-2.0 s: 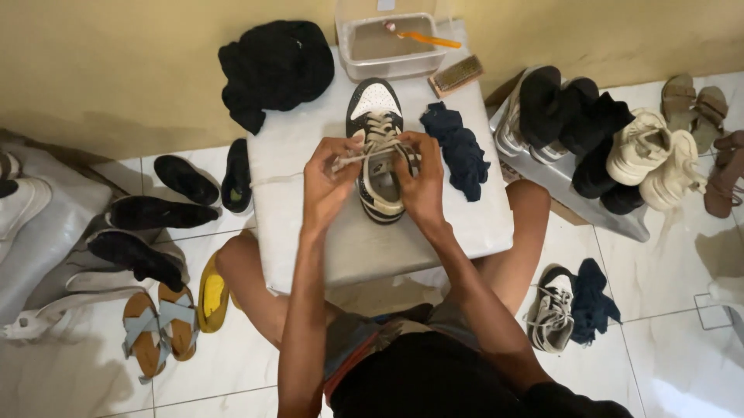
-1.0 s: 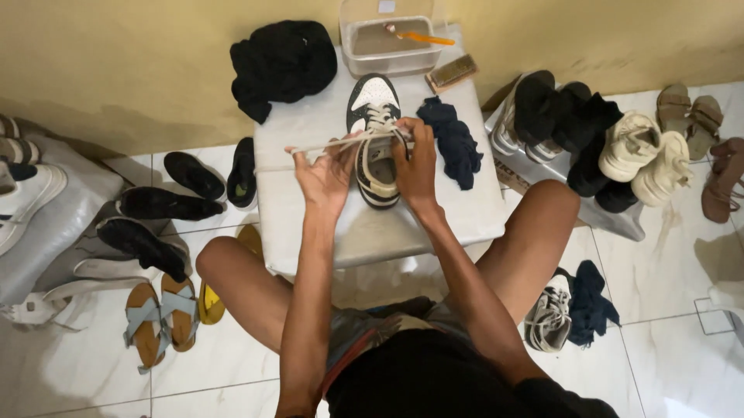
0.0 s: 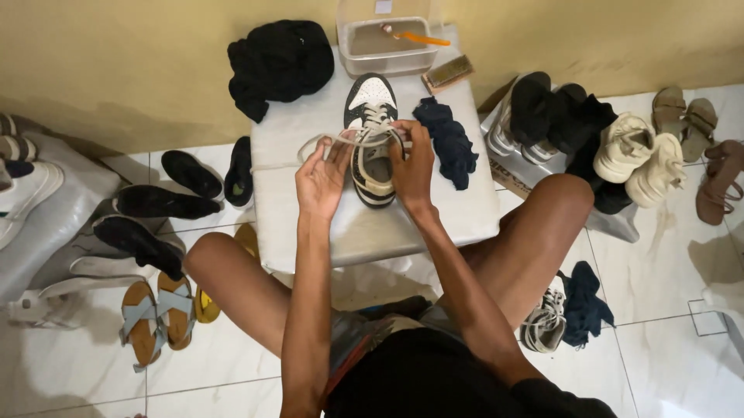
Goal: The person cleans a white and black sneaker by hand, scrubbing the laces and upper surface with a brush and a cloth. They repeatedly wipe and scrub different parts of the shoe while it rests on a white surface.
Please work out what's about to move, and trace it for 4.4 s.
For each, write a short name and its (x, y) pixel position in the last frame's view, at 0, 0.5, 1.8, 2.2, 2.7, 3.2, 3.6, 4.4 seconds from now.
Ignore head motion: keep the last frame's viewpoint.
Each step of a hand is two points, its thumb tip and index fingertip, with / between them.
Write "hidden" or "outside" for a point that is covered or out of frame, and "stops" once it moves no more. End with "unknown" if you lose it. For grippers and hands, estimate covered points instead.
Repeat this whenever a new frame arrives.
off-white shoelace: (358, 137) (348, 132) (335, 122) (345, 134) (368, 131) stops
left hand: (317, 145)/(325, 140) (259, 116)/(275, 131) (272, 127)/(284, 152) (289, 155)/(283, 180) (345, 152)/(351, 123) (358, 151)/(354, 133) (355, 150)/(351, 132) (349, 149)/(338, 117)
right hand: (391, 141)/(392, 127) (391, 139)/(392, 124) (377, 136)/(381, 127) (379, 135)/(378, 131) (395, 129)/(390, 128) (378, 138)/(379, 133) (414, 110)/(411, 110) (415, 120)/(416, 132)

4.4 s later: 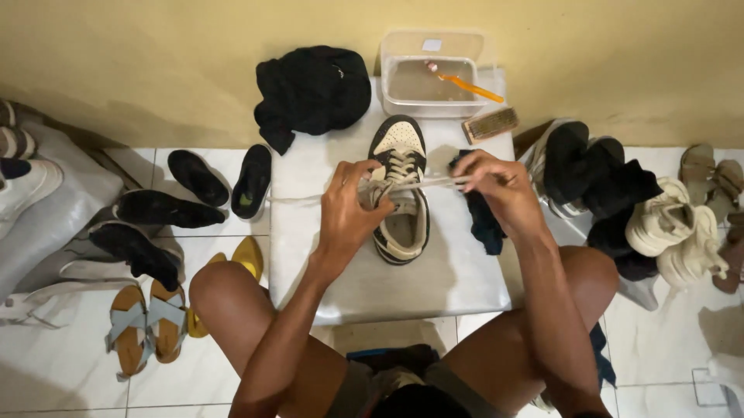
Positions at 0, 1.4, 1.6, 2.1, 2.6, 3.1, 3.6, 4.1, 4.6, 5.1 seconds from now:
off-white shoelace: (409, 181) (415, 187) (423, 185) (405, 184) (399, 181) (416, 190) (419, 191) (423, 196) (412, 183) (391, 173)
left hand: (386, 199)/(379, 165) (378, 202)/(376, 168) (381, 203)/(377, 169) (381, 202)/(381, 179) (382, 202)/(379, 179) (383, 200)/(384, 190) (390, 200)/(391, 191) (391, 201)/(397, 188) (385, 197)/(388, 176) (393, 197)/(399, 189)
right hand: (464, 181)/(462, 191) (520, 157)/(511, 182) (586, 133)/(574, 159) (447, 186)/(460, 187) (408, 207)/(407, 203) (481, 171)/(482, 186) (482, 169)/(485, 173) (475, 175)/(470, 178) (489, 186)/(459, 163) (411, 214)/(411, 180)

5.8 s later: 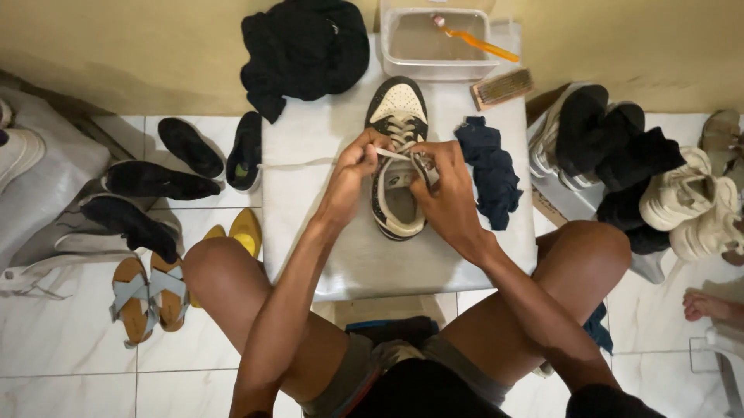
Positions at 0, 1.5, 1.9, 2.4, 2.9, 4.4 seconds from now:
off-white shoelace: (393, 149) (375, 144) (392, 136) (366, 145) (393, 138) (393, 137)
left hand: (377, 141)/(391, 155) (325, 130)/(328, 139) (412, 161)/(405, 151) (298, 128)/(292, 139) (407, 156)/(395, 161) (392, 168)/(386, 183)
right hand: (415, 176)/(410, 148) (419, 177)/(411, 149) (417, 174)/(411, 147) (418, 176)/(411, 148) (418, 177)/(410, 148) (421, 157)/(415, 143)

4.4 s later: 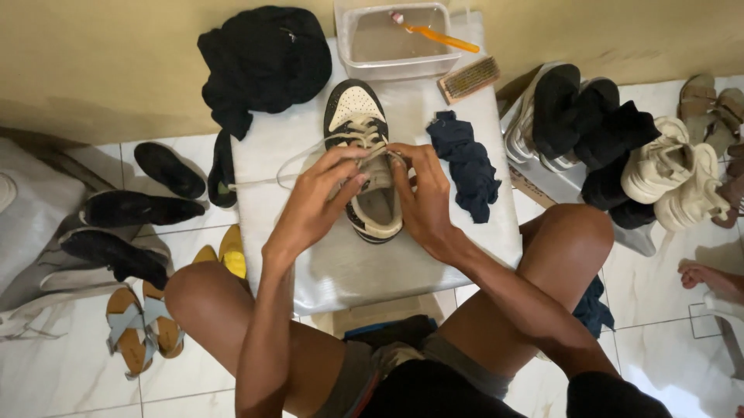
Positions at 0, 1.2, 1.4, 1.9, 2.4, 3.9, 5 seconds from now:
off-white shoelace: (363, 144) (361, 148) (363, 150) (371, 149) (378, 154) (375, 149) (372, 152)
left hand: (365, 176)/(361, 191) (362, 177)/(359, 139) (368, 173)/(361, 138) (353, 172)/(354, 145) (358, 187)/(344, 151) (360, 182)/(331, 132) (357, 180)/(336, 138)
right hand: (396, 161)/(388, 147) (367, 167)/(367, 172) (364, 174)/(368, 174) (404, 140)/(400, 148) (431, 155)/(426, 140) (480, 110)/(479, 133) (397, 157)/(398, 162)

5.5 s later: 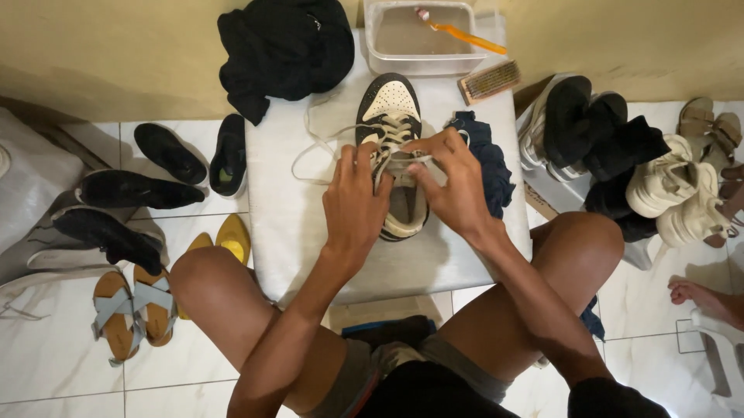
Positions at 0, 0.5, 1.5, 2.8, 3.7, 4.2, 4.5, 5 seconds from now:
off-white shoelace: (393, 145) (399, 142) (392, 141) (402, 141) (419, 141) (423, 144) (411, 143) (402, 140)
right hand: (405, 164)/(406, 157) (447, 143)/(441, 149) (396, 159)/(399, 149) (445, 132)/(434, 148) (565, 84)/(536, 111) (524, 95)/(487, 136) (448, 127)/(458, 101) (408, 165)/(408, 165)

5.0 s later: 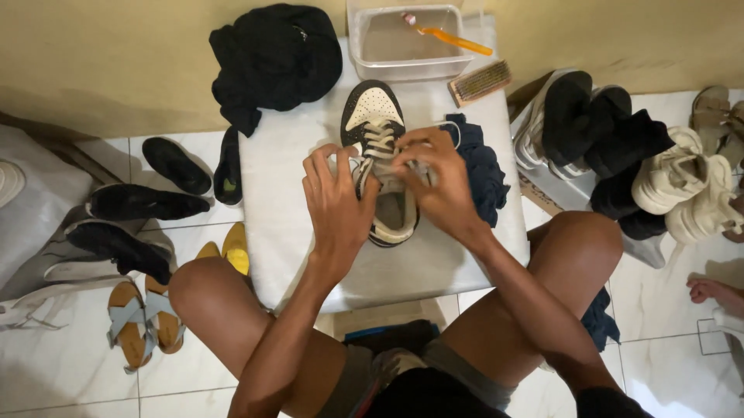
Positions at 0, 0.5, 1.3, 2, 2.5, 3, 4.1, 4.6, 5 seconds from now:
off-white shoelace: (386, 144) (393, 148) (395, 151) (406, 153) (384, 143) (381, 145) (385, 136) (356, 144) (379, 136)
left hand: (368, 175)/(360, 157) (374, 175)/(357, 156) (375, 177)/(361, 153) (370, 169)/(368, 161) (370, 176)/(382, 159) (380, 157)/(375, 158) (383, 161)/(388, 155) (279, 134)/(268, 116) (385, 164)/(386, 157)
right hand: (394, 168)/(393, 168) (421, 141)/(433, 106) (418, 148)/(414, 160) (469, 141)/(465, 139) (400, 189)/(393, 136) (408, 189)/(389, 148) stops

